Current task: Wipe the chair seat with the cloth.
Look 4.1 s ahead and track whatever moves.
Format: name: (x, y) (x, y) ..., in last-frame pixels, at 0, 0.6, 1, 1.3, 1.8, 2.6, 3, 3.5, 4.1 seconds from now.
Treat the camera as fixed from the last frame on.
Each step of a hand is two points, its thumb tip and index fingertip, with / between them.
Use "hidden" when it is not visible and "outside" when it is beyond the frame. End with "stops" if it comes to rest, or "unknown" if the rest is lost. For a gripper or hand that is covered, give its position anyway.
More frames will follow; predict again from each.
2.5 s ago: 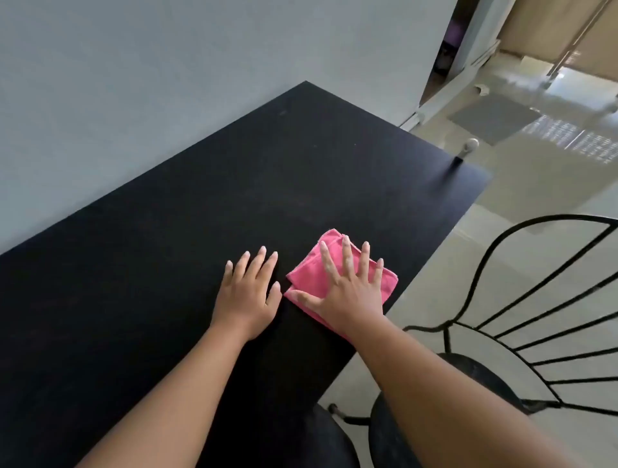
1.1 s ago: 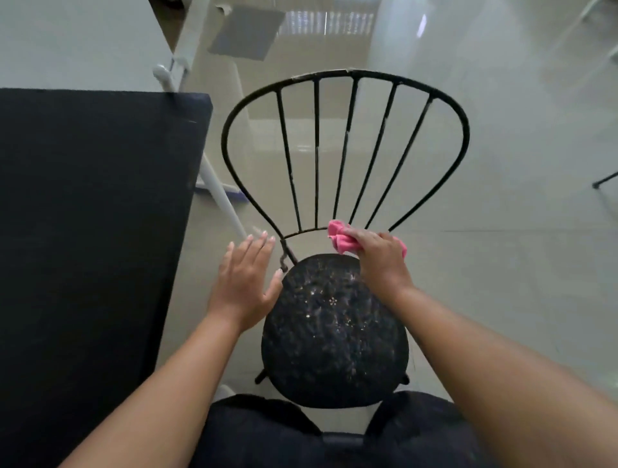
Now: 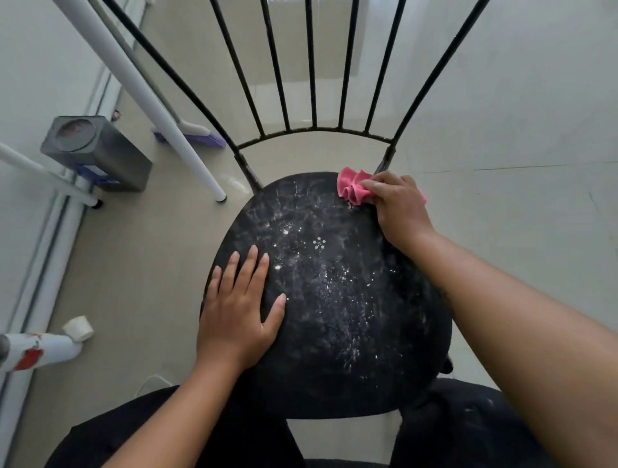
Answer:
pink cloth: (369, 189) (405, 250) (417, 310) (389, 349) (379, 357) (379, 221) (355, 182) (362, 226) (371, 322)
right hand: (372, 190)/(360, 185) (415, 261)/(397, 248) (426, 327)/(406, 309) (392, 376)/(379, 350) (377, 378)/(371, 358) (380, 232)/(369, 222) (356, 189)/(346, 178) (365, 238)/(349, 224) (359, 343)/(352, 320)

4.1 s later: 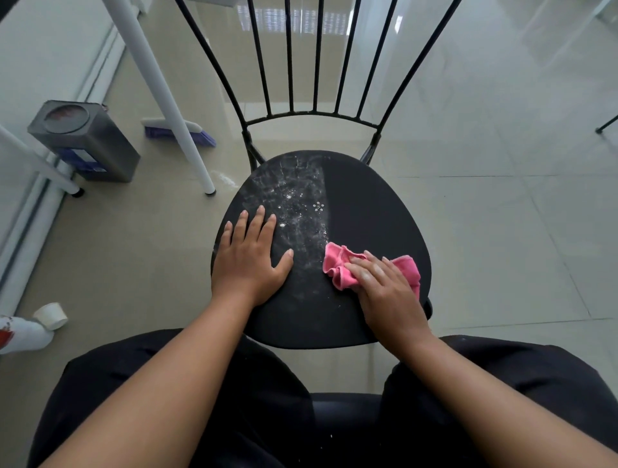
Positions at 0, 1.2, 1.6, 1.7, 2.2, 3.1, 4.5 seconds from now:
pink cloth: (365, 268) (353, 301) (353, 252) (346, 281) (332, 298) (326, 158) (338, 227)
right hand: (355, 286)/(349, 268) (337, 304)/(335, 304) (331, 251)/(338, 251) (316, 285)/(327, 285) (304, 326)/(292, 299) (303, 167)/(300, 148) (310, 242)/(308, 215)

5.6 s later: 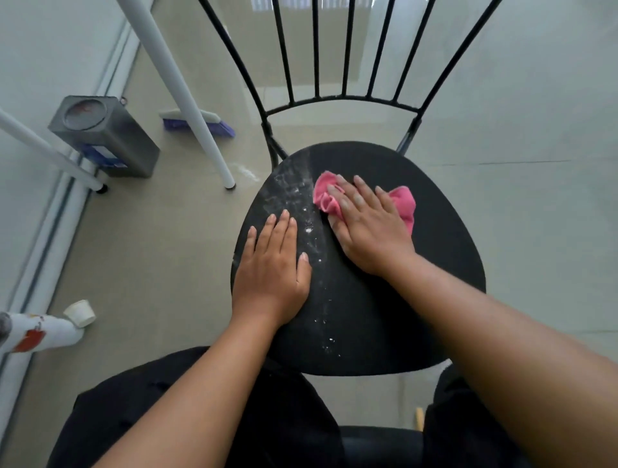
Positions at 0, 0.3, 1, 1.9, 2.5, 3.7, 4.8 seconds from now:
pink cloth: (364, 200) (382, 280) (323, 329) (301, 190) (283, 233) (319, 231) (302, 177)
left hand: (303, 254)/(290, 218) (305, 261)/(294, 231) (350, 343)/(335, 295) (332, 197)/(304, 165) (310, 234)/(279, 200) (319, 231)/(311, 214) (338, 187)/(320, 153)
right hand: (332, 211)/(332, 183) (343, 295)/(343, 257) (381, 252)/(383, 218) stops

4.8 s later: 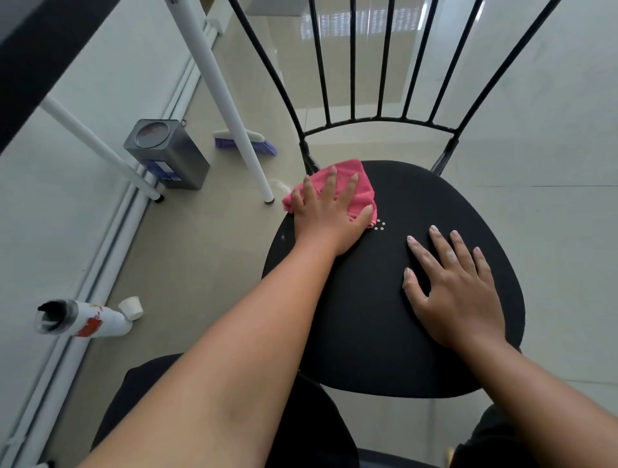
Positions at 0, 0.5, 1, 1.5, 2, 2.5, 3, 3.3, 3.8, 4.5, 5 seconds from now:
pink cloth: (334, 195) (308, 329) (334, 184) (310, 315) (335, 195) (352, 267) (350, 299) (459, 287) (419, 247) (438, 208) (358, 206)
left hand: (369, 206)/(353, 172) (357, 353)/(330, 302) (376, 187)/(355, 156) (365, 342)/(351, 292) (379, 205)/(365, 169) (393, 301)/(394, 256) (304, 261)/(302, 233) (317, 269)/(304, 234) (318, 269)/(306, 235) (319, 267)/(297, 230) (317, 266)/(290, 229)
right hand: (410, 272)/(415, 238) (410, 272)/(415, 238) (410, 272)/(416, 238) (411, 267)/(419, 234) (412, 269)/(419, 232) (421, 263)/(424, 232) (319, 320)/(322, 277) (443, 284)/(443, 246) (404, 242)/(403, 206) (428, 198)/(432, 170) (334, 201)/(345, 172)

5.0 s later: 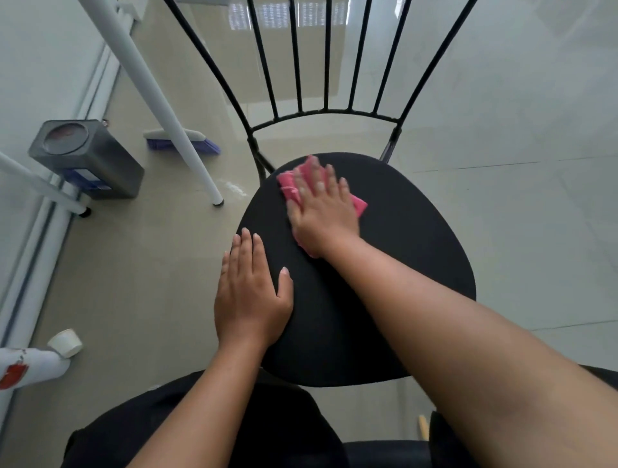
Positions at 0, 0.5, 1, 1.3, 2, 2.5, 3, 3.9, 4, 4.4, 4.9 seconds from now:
pink cloth: (317, 201) (431, 240) (320, 237) (328, 254) (295, 326) (366, 308) (424, 232) (422, 255) (414, 239) (399, 220) (361, 215)
left hand: (282, 267)/(250, 232) (280, 267)/(249, 232) (275, 269)/(252, 234) (311, 271)/(295, 222) (326, 323)/(294, 282) (314, 260)/(295, 228) (311, 241)/(285, 213) (323, 281)/(287, 235) (323, 283)/(288, 235) (322, 280)/(288, 236) (312, 274)/(271, 236)
right hand: (291, 197)/(299, 167) (428, 240)/(429, 213) (300, 248)/(308, 211) (382, 239)/(387, 206) (396, 244)/(390, 213) (391, 249)/(391, 215) (390, 248)/(389, 207) (398, 252)/(398, 213) (396, 235)/(395, 200) (398, 209)/(393, 187) (334, 226)/(317, 202)

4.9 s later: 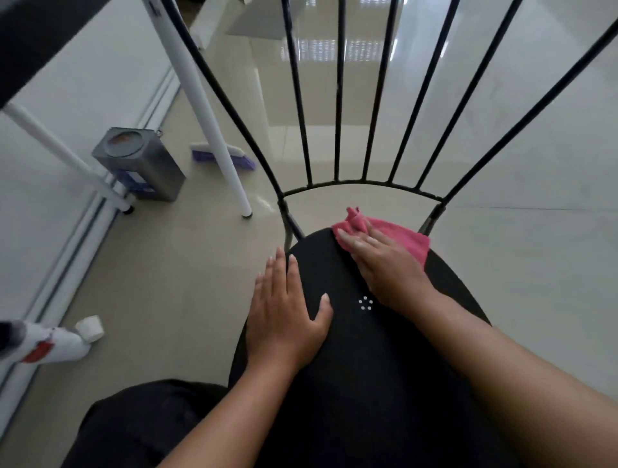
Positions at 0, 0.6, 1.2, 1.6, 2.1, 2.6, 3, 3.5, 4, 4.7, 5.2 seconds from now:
pink cloth: (381, 241) (329, 234) (332, 230) (331, 232) (318, 209) (310, 212) (341, 204) (334, 209) (360, 204) (367, 185) (375, 209)
left hand: (325, 293)/(291, 251) (309, 296)/(278, 257) (309, 299)/(277, 260) (310, 298)/(277, 259) (311, 298)/(278, 256) (311, 297)/(279, 255) (311, 299)/(279, 262) (312, 303)/(290, 263) (321, 314)/(314, 278) (326, 317)/(317, 277) (326, 316)/(318, 276)
right hand: (353, 249)/(339, 224) (295, 233)/(287, 225) (293, 214)/(289, 209) (298, 236)/(288, 229) (302, 189)/(304, 181) (295, 185)/(296, 185) (335, 176)/(334, 175) (322, 183)/(319, 184) (352, 182)/(349, 178) (366, 164)/(371, 158) (381, 177)/(378, 182)

